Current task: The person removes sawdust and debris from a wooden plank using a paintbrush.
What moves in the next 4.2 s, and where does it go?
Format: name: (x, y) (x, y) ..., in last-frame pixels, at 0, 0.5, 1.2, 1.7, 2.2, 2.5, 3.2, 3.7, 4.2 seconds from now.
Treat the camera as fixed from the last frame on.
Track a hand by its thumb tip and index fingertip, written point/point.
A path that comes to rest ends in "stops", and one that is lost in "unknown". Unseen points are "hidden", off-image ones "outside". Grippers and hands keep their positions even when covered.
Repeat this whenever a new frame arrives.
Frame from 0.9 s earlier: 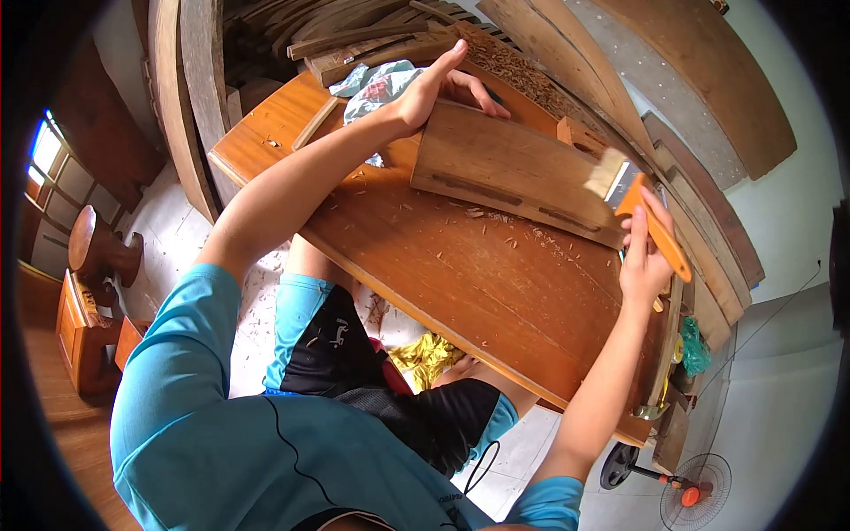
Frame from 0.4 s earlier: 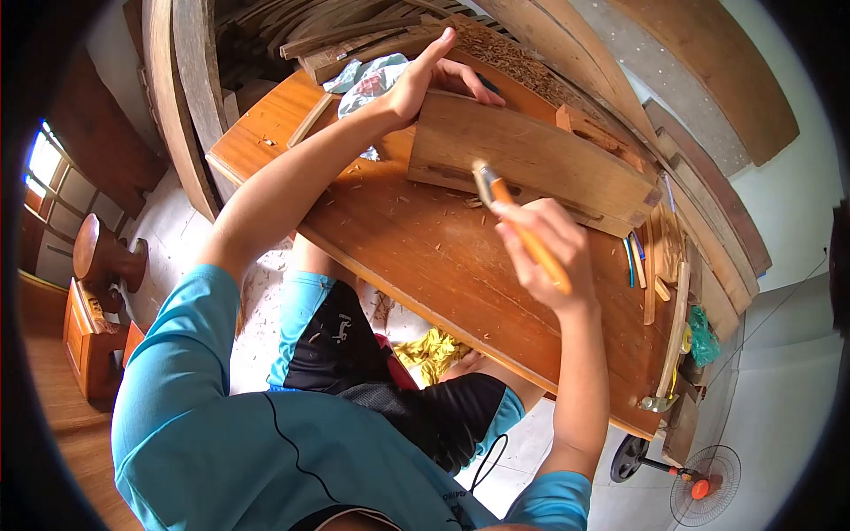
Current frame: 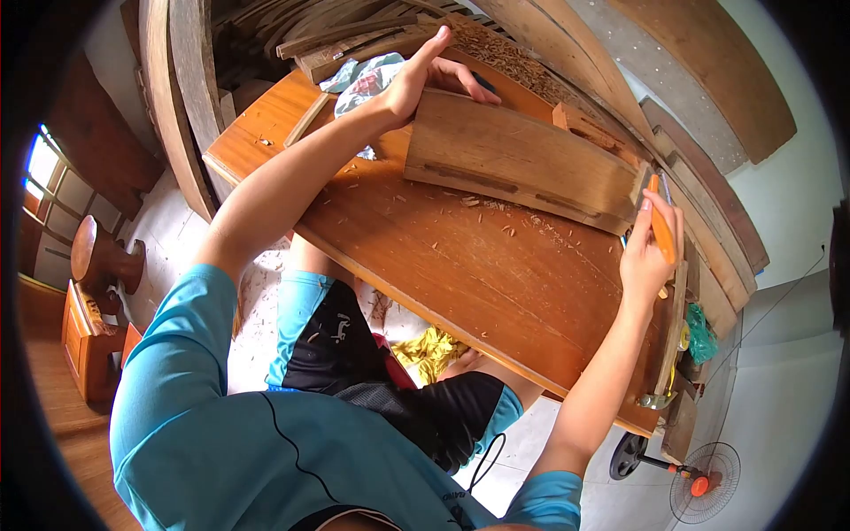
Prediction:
wooden plank with slots: (526, 155) (526, 155) (529, 155) (532, 160) (531, 160) (531, 162) (543, 178) (563, 210) (561, 205)
orange-handled paintbrush: (657, 212) (573, 203) (584, 199) (655, 206) (619, 206) (589, 215) (685, 225) (712, 261) (605, 232)
left hand: (441, 27)/(474, 103) (442, 25)/(475, 100) (440, 27)/(473, 101) (440, 25)/(473, 102) (440, 27)/(473, 101) (442, 30)/(471, 101) (485, 153)/(491, 121) (463, 201)/(474, 153) (469, 202)/(471, 150)
right hand: (645, 202)/(644, 195) (562, 210)/(565, 187) (564, 207)/(566, 196) (652, 210)/(657, 193) (605, 208)/(609, 196) (575, 215)/(581, 196) (685, 216)/(688, 204) (715, 247)/(709, 240) (584, 229)/(581, 218)

